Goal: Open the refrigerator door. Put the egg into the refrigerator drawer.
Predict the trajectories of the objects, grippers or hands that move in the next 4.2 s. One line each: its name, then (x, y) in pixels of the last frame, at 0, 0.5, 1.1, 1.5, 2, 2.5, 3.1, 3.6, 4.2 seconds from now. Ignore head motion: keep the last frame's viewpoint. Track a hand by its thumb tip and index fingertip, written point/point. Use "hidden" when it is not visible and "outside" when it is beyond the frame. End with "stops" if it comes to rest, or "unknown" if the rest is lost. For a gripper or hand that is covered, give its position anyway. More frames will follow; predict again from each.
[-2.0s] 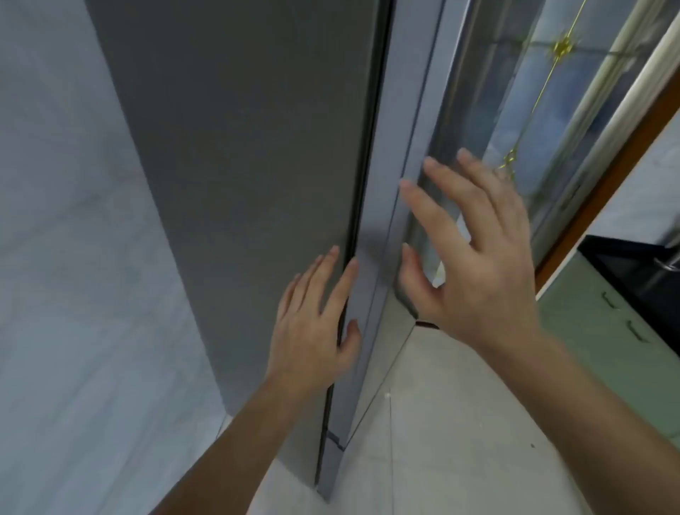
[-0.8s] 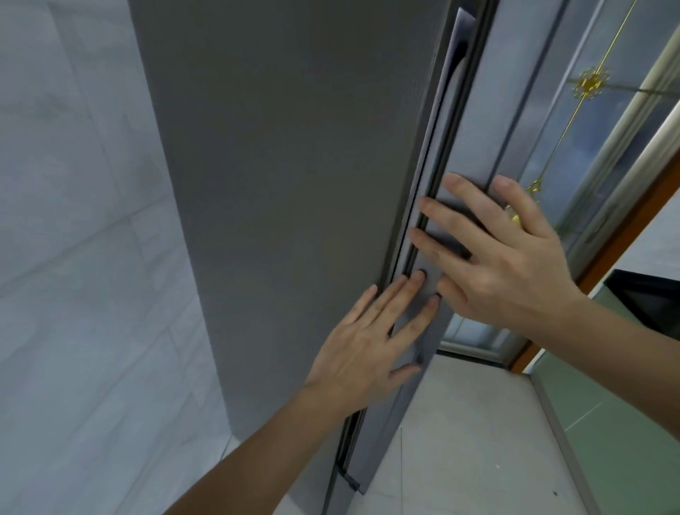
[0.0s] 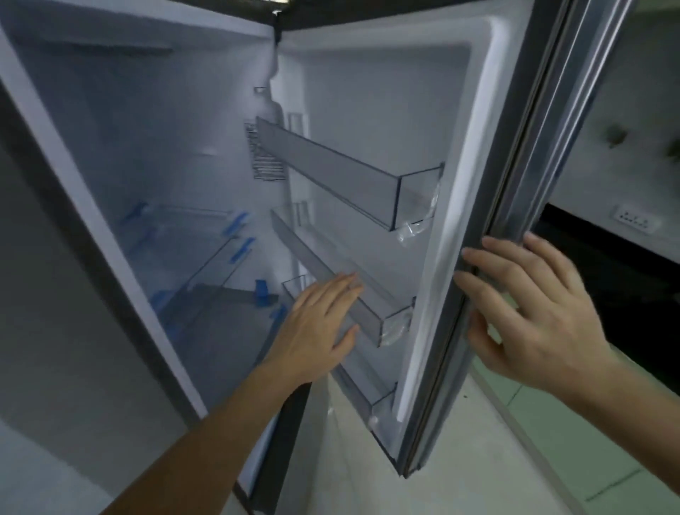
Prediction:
gray refrigerator door: (393, 228) (434, 176) (407, 153) (394, 148) (390, 155) (390, 155) hidden hidden hidden
left hand: (355, 324)/(357, 284) (421, 273)/(426, 234) (411, 236)/(406, 205) (417, 233)/(406, 201) (462, 253)/(463, 235) (600, 369)/(612, 345) outside outside outside
right hand: (478, 297)/(468, 272) (470, 287)/(467, 251) (457, 234)/(445, 203) (452, 221)/(439, 197) (494, 249)/(499, 230) (657, 404)/outside outside outside outside

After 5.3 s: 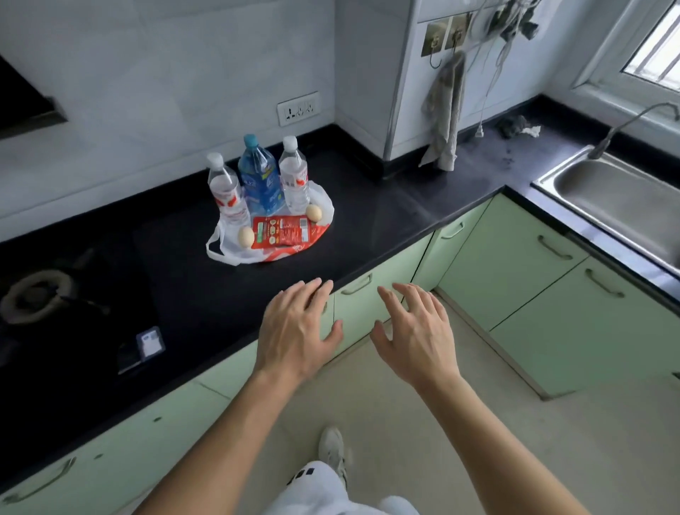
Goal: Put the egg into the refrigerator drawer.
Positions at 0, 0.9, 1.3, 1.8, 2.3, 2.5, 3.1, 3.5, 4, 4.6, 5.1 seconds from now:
beige egg: (246, 237) (246, 237) (246, 237) (246, 237) (245, 233) (245, 234) (267, 208) (278, 194) (237, 215) (265, 330) outside
beige egg: (313, 212) (313, 212) (313, 212) (313, 212) (310, 211) (310, 211) (312, 198) (320, 171) (260, 184) (261, 280) (284, 444)
left hand: (336, 321)/(324, 287) (294, 230)/(276, 219) (282, 228)/(261, 219) (259, 230)/(238, 225) (254, 229)/(239, 231) (257, 229)/(242, 232) (276, 198)/(272, 203) (294, 179)/(282, 185) (251, 199)/(248, 207) (262, 302)/(263, 313) (342, 508)/outside
right hand: (381, 324)/(388, 295) (337, 216)/(334, 200) (327, 204)/(323, 196) (313, 206)/(316, 199) (302, 213)/(314, 206) (299, 214)/(311, 208) (301, 203)/(304, 199) (306, 177)/(309, 177) (245, 190)/(253, 191) (261, 299)/(267, 293) (301, 476)/(304, 449)

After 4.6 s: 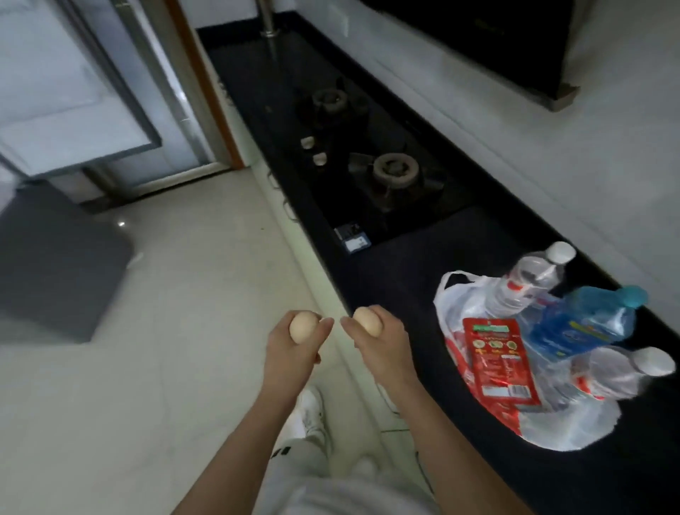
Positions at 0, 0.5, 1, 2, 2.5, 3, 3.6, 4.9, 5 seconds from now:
beige egg: (304, 326) (101, 413) outside outside outside outside outside outside outside
beige egg: (368, 321) (206, 344) (41, 334) outside outside outside outside outside outside
left hand: (329, 320)/(321, 323) (125, 387)/(123, 396) outside outside outside outside outside outside outside
right hand: (340, 321)/(351, 328) (173, 357)/(197, 363) outside/(34, 352) outside outside outside outside outside outside

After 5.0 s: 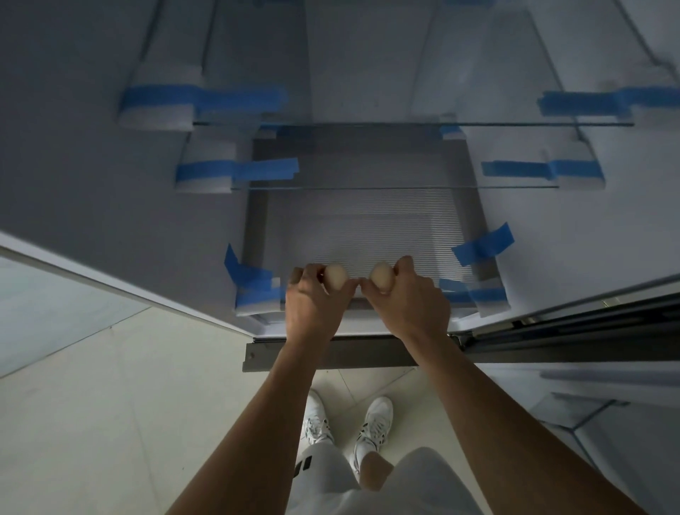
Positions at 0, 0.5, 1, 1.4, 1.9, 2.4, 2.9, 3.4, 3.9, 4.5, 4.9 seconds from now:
clear plastic refrigerator drawer: (363, 241) (363, 241) (363, 241) (363, 241) (363, 241) (372, 281) (376, 363) (374, 372) stops
left hand: (356, 280)/(327, 274) (360, 284)/(325, 267) (320, 285)/(310, 262) (314, 299)/(314, 268) (312, 299)/(317, 271) (314, 300)/(318, 270) (314, 300)/(318, 270) (315, 299)/(317, 271) (313, 301)/(315, 274) (360, 284)/(334, 251) (347, 284)/(327, 267)
right hand: (362, 278)/(397, 271) (361, 284)/(396, 264) (407, 278)/(426, 271) (423, 340)/(392, 342) (400, 322)/(368, 317) (402, 357)/(369, 351) (402, 439)/(381, 439) (412, 454)/(381, 446) (478, 499)/(432, 475) (374, 286)/(400, 264) (369, 281)/(393, 262)

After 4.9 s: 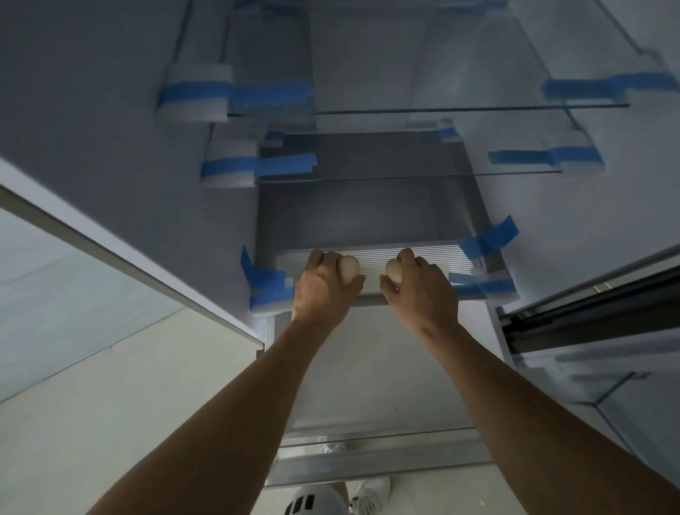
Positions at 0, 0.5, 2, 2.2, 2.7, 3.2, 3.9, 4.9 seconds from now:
beige egg: (347, 269) (342, 356) (340, 361) (342, 360) (375, 405) (375, 405) (375, 405) hidden
beige egg: (395, 271) (422, 348) (385, 355) (387, 355) (394, 370) stops
clear plastic refrigerator drawer: (377, 366) (377, 366) (377, 366) (377, 366) (377, 366) (377, 366) (388, 364) (371, 243)
left hand: (360, 280)/(339, 265) (364, 368)/(340, 348) (354, 375)/(336, 354) (356, 376)/(338, 351) (364, 395)/(341, 356) (372, 484)/(358, 421) (358, 453)/(354, 395) (343, 311)/(343, 265)
right hand: (381, 277)/(403, 258) (398, 349)/(418, 340) (370, 360)/(394, 345) (371, 363)/(397, 345) (409, 385)/(422, 354) (418, 480)/(429, 417) (420, 442)/(432, 381) (399, 312)/(413, 264)

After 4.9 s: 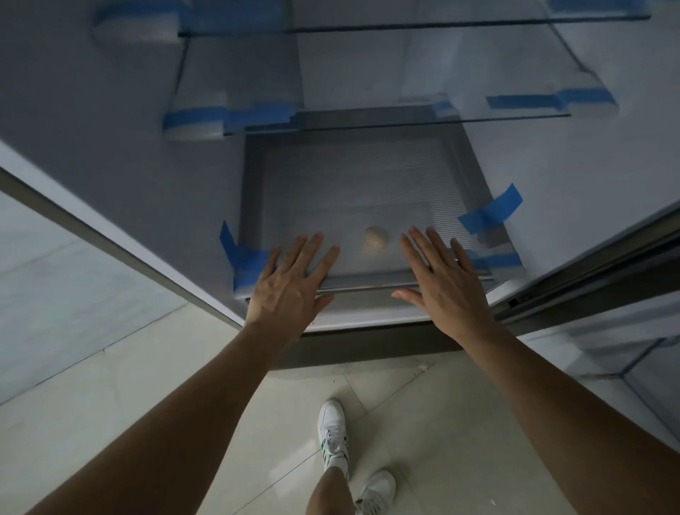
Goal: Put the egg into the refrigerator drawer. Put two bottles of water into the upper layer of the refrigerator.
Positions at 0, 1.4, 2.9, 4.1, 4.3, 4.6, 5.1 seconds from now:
clear plastic refrigerator drawer: (363, 218) (395, 254) hidden hidden hidden hidden hidden
left hand: (335, 290)/(333, 241) (553, 406)/(561, 322) unknown
right hand: (395, 291)/(409, 240) (652, 449)/(676, 373) unknown

